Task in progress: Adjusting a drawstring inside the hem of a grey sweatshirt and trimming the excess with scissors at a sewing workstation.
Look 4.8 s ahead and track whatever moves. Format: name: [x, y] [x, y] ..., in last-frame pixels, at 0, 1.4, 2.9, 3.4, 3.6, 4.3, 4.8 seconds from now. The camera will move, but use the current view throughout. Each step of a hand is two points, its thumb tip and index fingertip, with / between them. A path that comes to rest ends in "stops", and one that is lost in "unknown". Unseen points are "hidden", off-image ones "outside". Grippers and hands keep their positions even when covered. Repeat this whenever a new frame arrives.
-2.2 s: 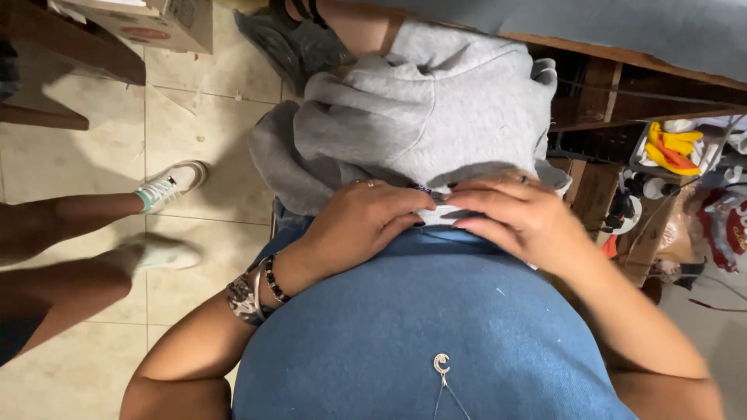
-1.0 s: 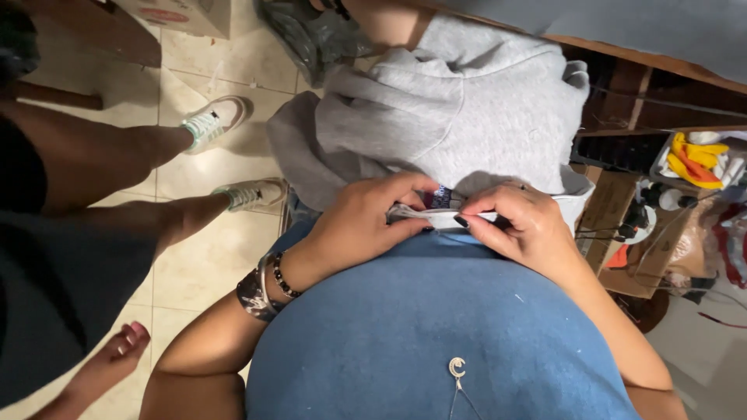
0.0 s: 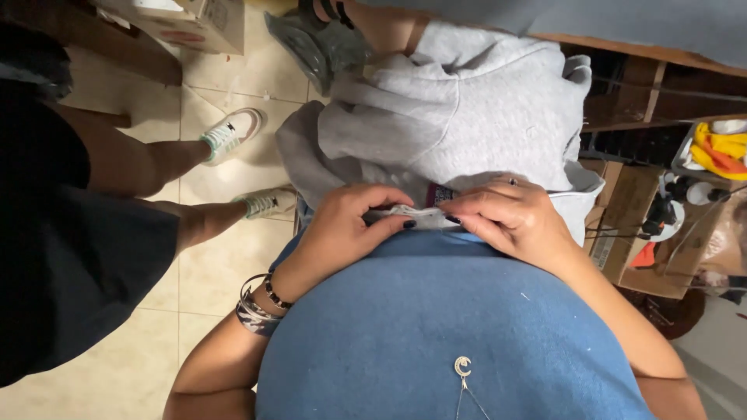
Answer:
grey sweatshirt: [449, 128] [432, 129] [532, 173] [468, 135] [452, 131] [436, 125] [433, 126]
left hand: [409, 221]/[414, 198] [403, 200]/[421, 183] [438, 217]/[412, 212] [394, 194]/[385, 194] [433, 213]/[425, 202] [434, 209]/[432, 208] [443, 212]/[440, 207]
right hand: [453, 216]/[446, 213] [434, 216]/[442, 213] [596, 264]/[591, 255] [527, 223]/[533, 202] [535, 225]/[544, 205] [464, 216]/[466, 207] [453, 210]/[462, 205]

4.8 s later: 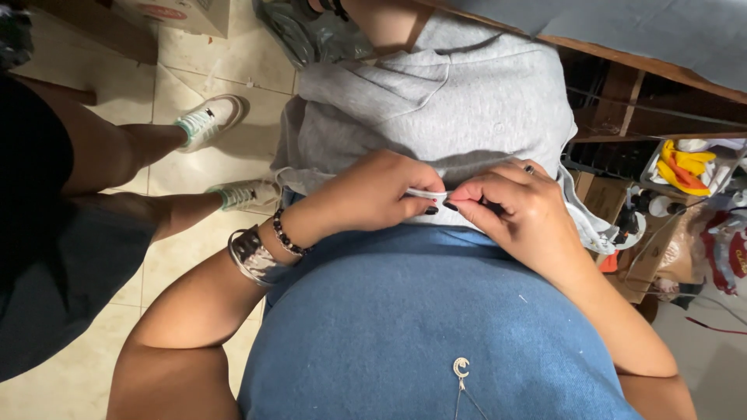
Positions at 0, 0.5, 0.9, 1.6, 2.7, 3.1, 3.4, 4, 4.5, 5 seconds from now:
grey sweatshirt: [434, 119] [434, 120] [436, 119] [438, 118] [447, 127] [484, 130] [503, 131] [528, 138] [484, 127] [489, 133]
left hand: [438, 206]/[435, 202] [430, 204]/[435, 202] [436, 206]/[436, 206] [437, 206]/[437, 204] [454, 209]/[456, 203] [506, 219]/[503, 209] [543, 228]/[547, 217] [510, 224]/[523, 218] [495, 237]/[507, 220] [498, 241]/[500, 234]
right hand: [450, 204]/[459, 200] [510, 174]/[518, 186] [456, 201]/[448, 196] [460, 199]/[464, 200] [624, 165]/[636, 150] [582, 221]/[576, 203] [582, 227]/[577, 222] [557, 252]/[551, 232] [539, 248]/[530, 231] [540, 264]/[546, 233]

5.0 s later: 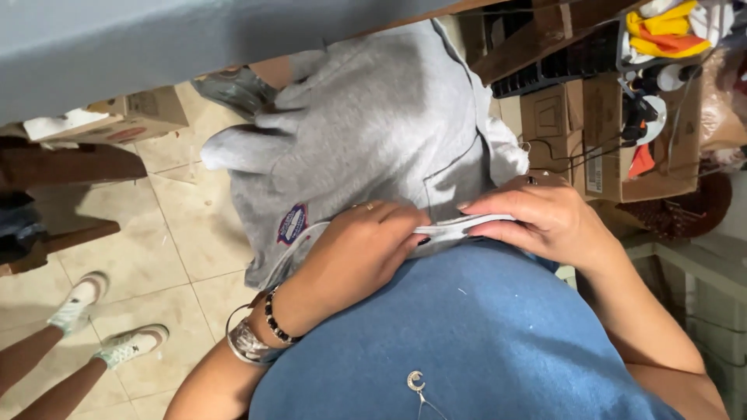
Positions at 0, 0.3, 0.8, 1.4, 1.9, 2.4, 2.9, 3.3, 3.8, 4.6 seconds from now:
grey sweatshirt: [368, 140] [368, 140] [363, 144] [365, 141] [382, 136] [389, 136] [413, 137] [423, 140] [392, 134] [416, 119]
left hand: [419, 238]/[421, 229] [424, 241]/[427, 229] [423, 241]/[428, 229] [424, 237]/[428, 222] [418, 229]/[424, 216] [402, 212]/[406, 197] [412, 226]/[403, 201] [292, 233]/[297, 212] [280, 171]/[283, 172] [366, 206]/[393, 184]
right hand: [480, 238]/[468, 208] [471, 220]/[455, 209] [531, 137]/[541, 147] [490, 217]/[485, 210] [543, 204]/[527, 171] [534, 202]/[537, 187] [581, 183]/[581, 162] [608, 115]/[615, 104] [500, 136]/[511, 124] [516, 244]/[512, 221]

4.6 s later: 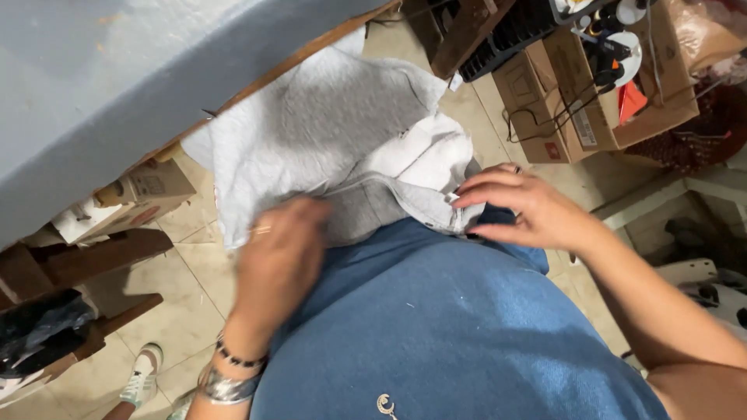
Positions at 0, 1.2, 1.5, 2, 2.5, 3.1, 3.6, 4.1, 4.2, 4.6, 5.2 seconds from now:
grey sweatshirt: [333, 146] [326, 152] [332, 150] [337, 149] [338, 147] [339, 149] [340, 148] [344, 144] [346, 144] [353, 140] [353, 140]
left hand: [312, 235]/[326, 210] [390, 178]/[382, 177] [381, 178]/[373, 175] [395, 165]/[385, 161] [380, 170]/[375, 163] [379, 172]/[375, 159] [380, 172]/[376, 159] [392, 166]/[391, 155] [391, 159]/[401, 139] [386, 132]/[392, 112] [393, 133]/[401, 118]
right hand: [469, 231]/[456, 210] [427, 161]/[425, 146] [439, 163]/[435, 146] [452, 118]/[452, 118] [455, 109]/[456, 110] [456, 110]/[456, 111] [455, 111]/[456, 111] [430, 139]/[432, 120] [431, 137]/[432, 123] [434, 147]/[429, 130] [433, 135]/[428, 120]

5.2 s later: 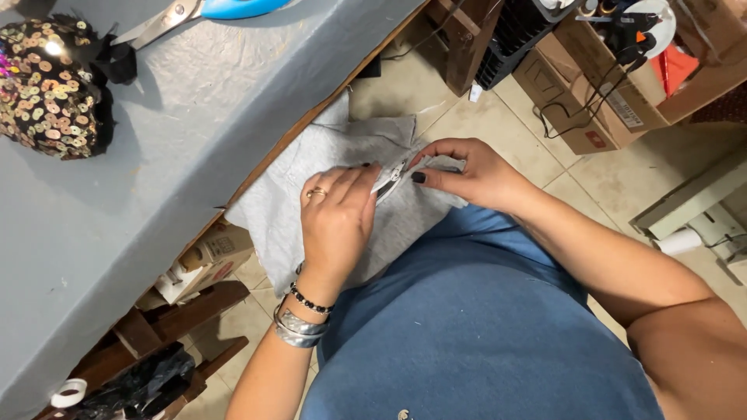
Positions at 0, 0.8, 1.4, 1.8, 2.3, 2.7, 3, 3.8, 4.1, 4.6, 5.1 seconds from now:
grey sweatshirt: [341, 196] [337, 196] [336, 196] [336, 197] [337, 197] [337, 196] [335, 196] [337, 196] [334, 196] [331, 204] [324, 208]
left hand: [375, 183]/[380, 168] [383, 181]/[391, 170] [385, 182]/[391, 172] [387, 181]/[392, 174] [387, 180]/[392, 174] [392, 182]/[395, 181] [392, 186]/[394, 184] [390, 191]/[392, 188] [386, 193]/[389, 189] [381, 202]/[383, 197] [371, 203]/[377, 198]
right hand: [412, 177]/[409, 162] [405, 190]/[407, 173] [404, 190]/[406, 176] [406, 193]/[406, 178] [404, 191]/[406, 177] [403, 185]/[408, 181] [407, 179]/[411, 171] [429, 157]/[426, 153] [430, 154]/[419, 145] [425, 165]/[398, 120] [424, 161]/[406, 150]

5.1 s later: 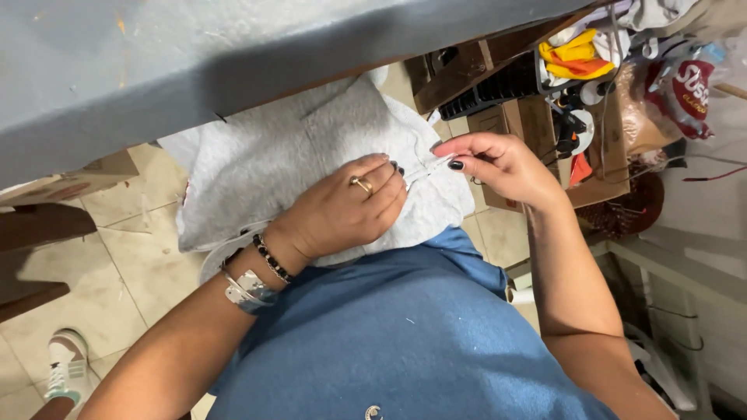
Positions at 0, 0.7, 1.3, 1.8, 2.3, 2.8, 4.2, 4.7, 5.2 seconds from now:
grey sweatshirt: [327, 169] [322, 175] [316, 176] [316, 176] [313, 176] [314, 177] [315, 175] [314, 175] [242, 314]
left hand: [401, 186]/[401, 182] [394, 190]/[399, 187] [394, 178]/[395, 184] [397, 178]/[396, 185] [398, 181]/[395, 193] [398, 182]/[394, 192] [400, 184]/[395, 195] [403, 184]/[403, 192] outside
right hand: [449, 164]/[435, 146] [461, 164]/[449, 147] [468, 186]/[476, 156] [439, 192]/[461, 175] [446, 178]/[440, 184] [425, 193]/[430, 174] [423, 191]/[426, 182] [425, 193]/[430, 177] [724, 109]/outside

